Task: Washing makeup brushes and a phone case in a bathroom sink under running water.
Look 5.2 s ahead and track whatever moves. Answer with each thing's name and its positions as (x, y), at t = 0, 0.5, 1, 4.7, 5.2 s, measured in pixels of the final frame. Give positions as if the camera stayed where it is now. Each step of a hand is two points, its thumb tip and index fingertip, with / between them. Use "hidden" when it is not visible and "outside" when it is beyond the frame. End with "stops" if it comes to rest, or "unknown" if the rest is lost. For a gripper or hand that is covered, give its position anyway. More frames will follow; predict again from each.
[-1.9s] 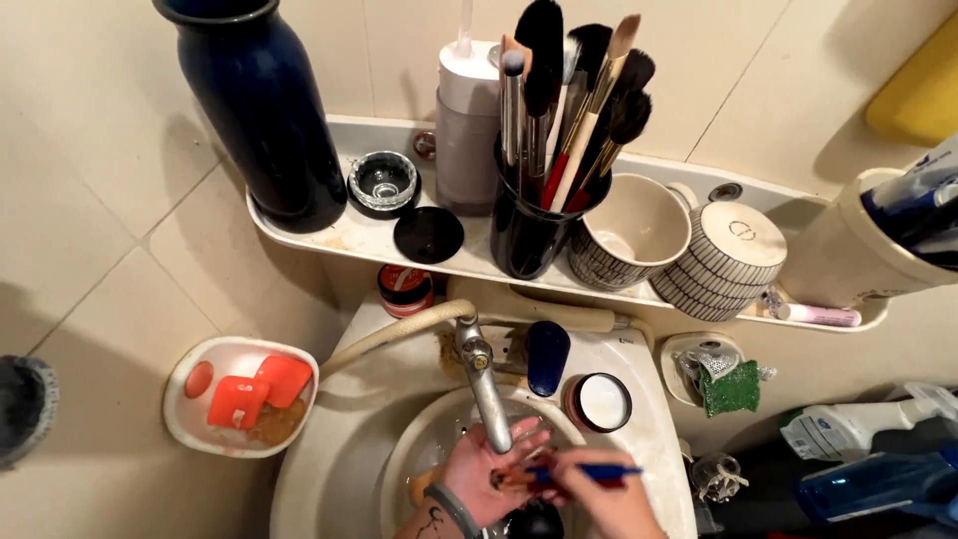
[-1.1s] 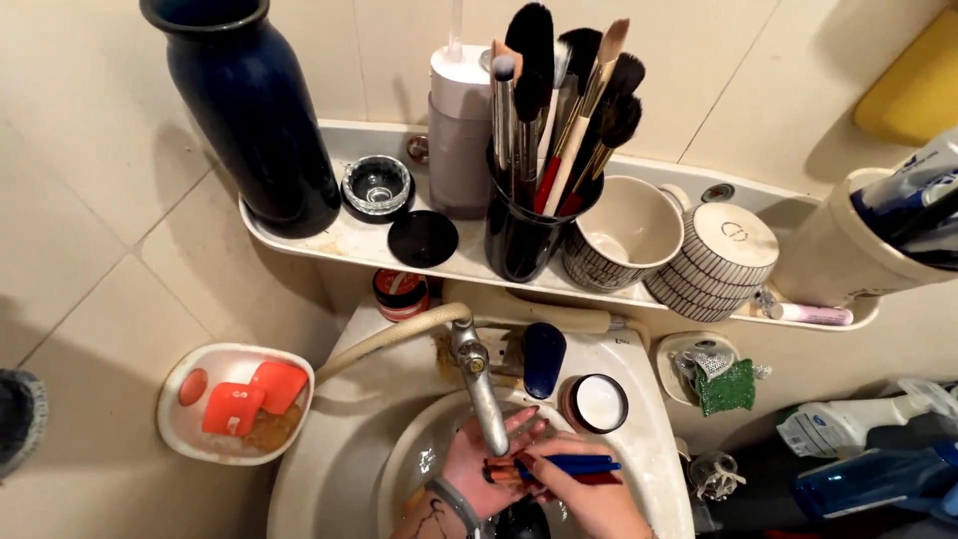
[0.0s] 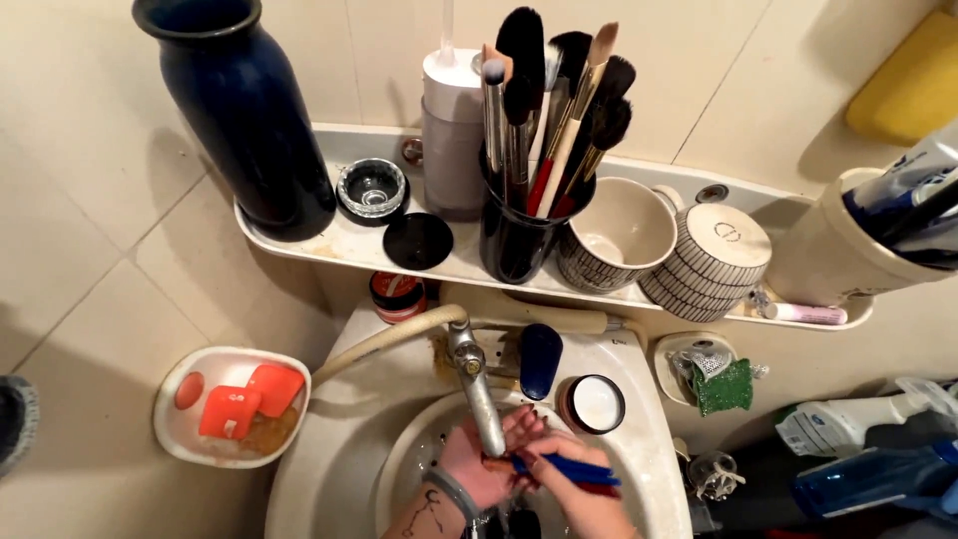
bunch of blue and red makeup brushes: (557, 470) (535, 496) (534, 505) (560, 137) (580, 156)
left hand: (499, 413)/(528, 410) (497, 418)/(510, 423) (505, 431)/(508, 435) unknown
right hand: (527, 464)/(516, 460) (509, 485)/(500, 472) (513, 495)/(509, 486) (506, 20)/outside (538, 38)/outside

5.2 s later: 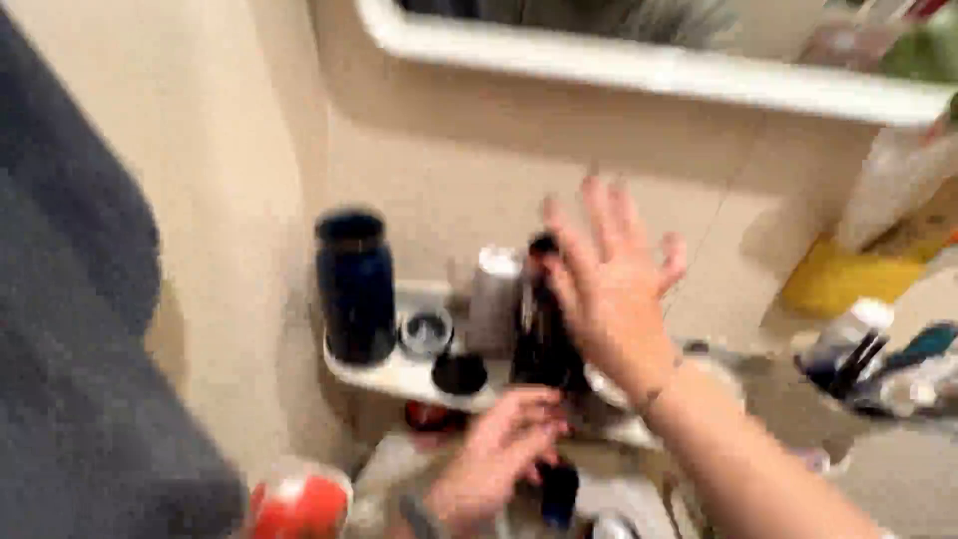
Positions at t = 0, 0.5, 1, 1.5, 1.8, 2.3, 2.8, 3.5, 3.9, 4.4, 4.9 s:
left hand: (548, 430)/(555, 403) outside outside outside outside outside outside outside outside outside outside
right hand: (549, 263)/(555, 208) outside outside outside outside outside outside outside outside outside unknown

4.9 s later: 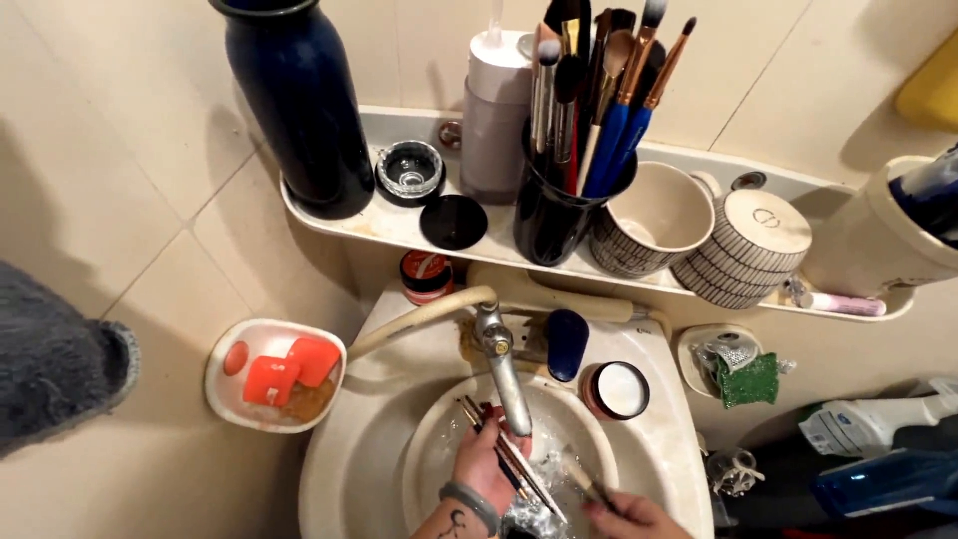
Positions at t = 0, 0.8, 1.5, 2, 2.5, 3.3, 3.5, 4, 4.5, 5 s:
bunch of thin black and white makeup brushes: (513, 461) (540, 474) (560, 483) (553, 490) (553, 489) (540, 481) (544, 487) (548, 483) (561, 477) (558, 476)
left hand: (494, 417)/(505, 415) (519, 429)/(534, 431) (499, 432)/(512, 438) (507, 440)/(508, 446) (521, 444)/(516, 446) (507, 449)/(529, 441) (519, 450)/(535, 432) (503, 433)/(517, 435) (491, 429)/(510, 444) (498, 438)/(529, 472)

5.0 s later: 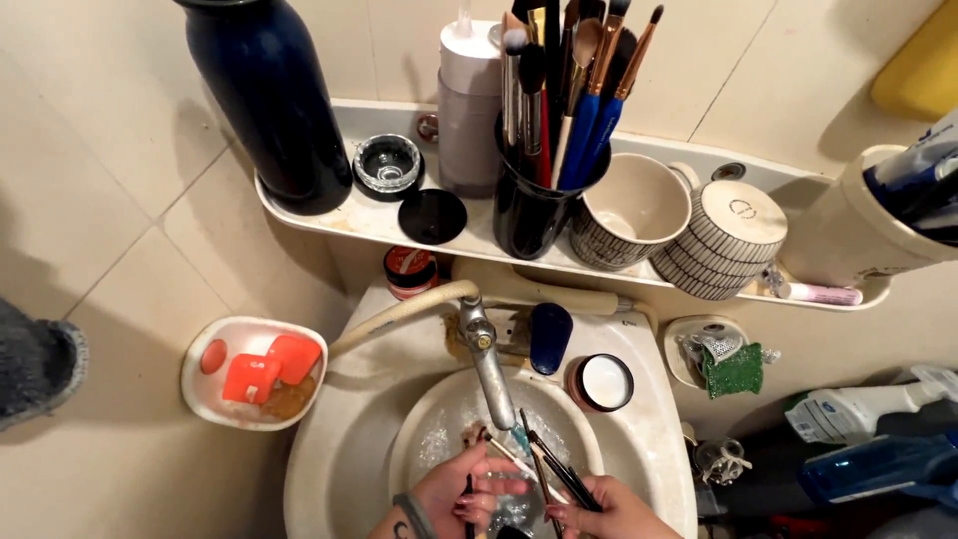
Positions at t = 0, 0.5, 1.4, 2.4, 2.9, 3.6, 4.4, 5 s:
bunch of thin black and white makeup brushes: (546, 472) (556, 466) (571, 471) (529, 474) (514, 478) (487, 480) (483, 470) (496, 470)
left hand: (486, 435)/(517, 468) (536, 490)/(543, 517) (504, 433)/(511, 427) (492, 425)/(504, 430) (512, 432)/(523, 426) (491, 422)/(503, 427) (483, 420)/(491, 437) (475, 416)/(509, 438)
right hand: (551, 514)/(557, 511) (540, 482)/(537, 482) (579, 494)/(569, 502) (533, 501)/(531, 508) (525, 479)/(524, 485) (560, 504)/(552, 517) (558, 481)/(541, 494) (537, 484)/(525, 494)

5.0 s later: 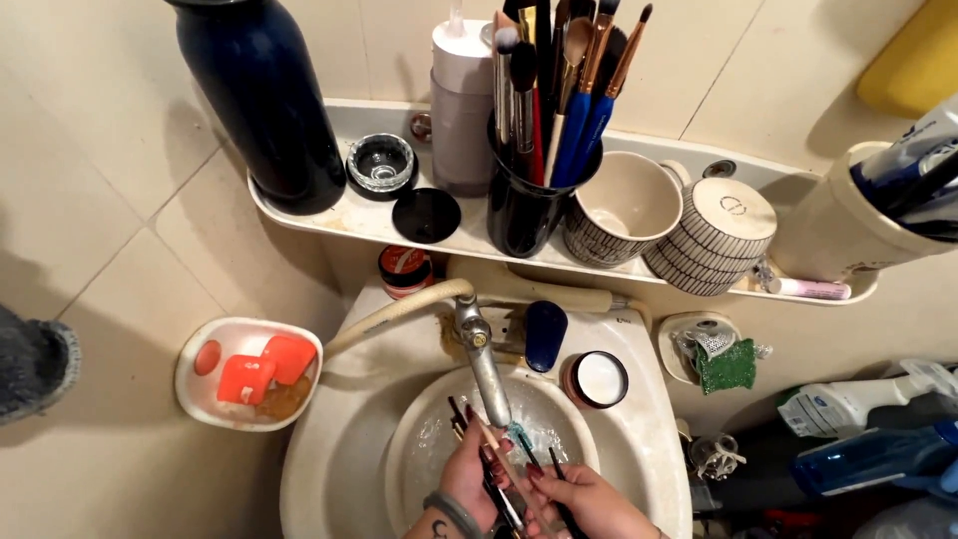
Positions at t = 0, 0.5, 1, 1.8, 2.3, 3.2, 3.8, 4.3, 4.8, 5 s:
bunch of thin black and white makeup brushes: (493, 467) (486, 475) (503, 473) (504, 475) (515, 475) (554, 419) (556, 425) (563, 418) (559, 422) (552, 428)
left hand: (471, 414)/(505, 435) (469, 408)/(490, 439) (485, 418)/(524, 432) (497, 421)/(511, 431) (520, 430)/(535, 444) (503, 380)/(528, 387) (509, 387)/(533, 391) (510, 389)/(538, 394) (512, 402)/(525, 398) (514, 400)/(525, 400)
right hand: (533, 481)/(521, 491) (593, 418)/(569, 428) (525, 505)/(510, 475) (543, 512)/(522, 467) (517, 498)/(515, 476) (530, 410)/(526, 409) (534, 414)/(523, 411) (542, 415)/(533, 409) (554, 386)/(556, 387) (530, 393)/(537, 417)

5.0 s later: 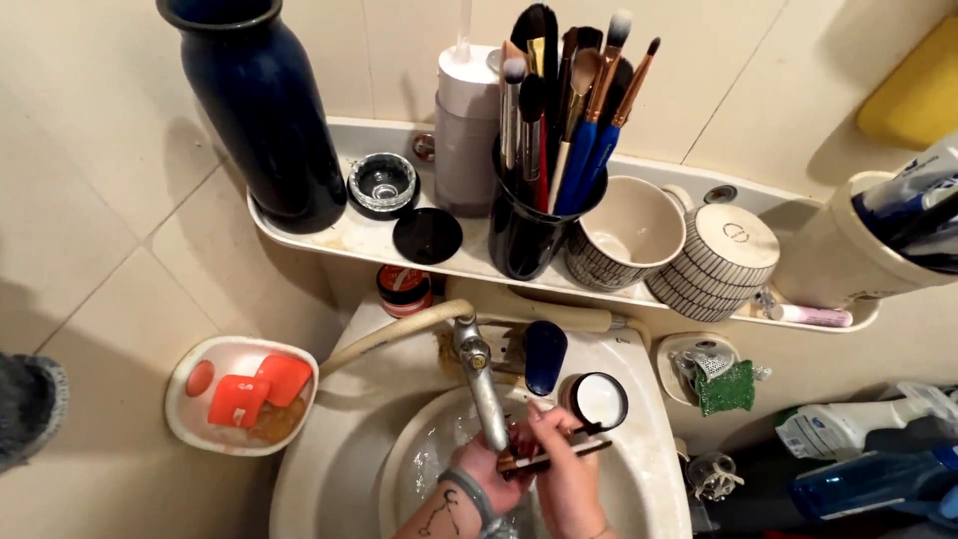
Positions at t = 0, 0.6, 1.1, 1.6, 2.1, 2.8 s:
bunch of thin black and white makeup brushes: (554, 451) (567, 468) (547, 450) (547, 445) (555, 451) (571, 462)
left hand: (514, 420)/(524, 419) (478, 414)/(495, 417) (517, 451)/(525, 444) (491, 426)/(498, 415) (515, 427)/(519, 433) (504, 452)/(512, 436)
right hand: (531, 414)/(538, 439) (539, 442)/(531, 445) (527, 405)/(536, 436) (521, 427)/(519, 437) (526, 436)/(526, 445) (549, 435)/(532, 443)

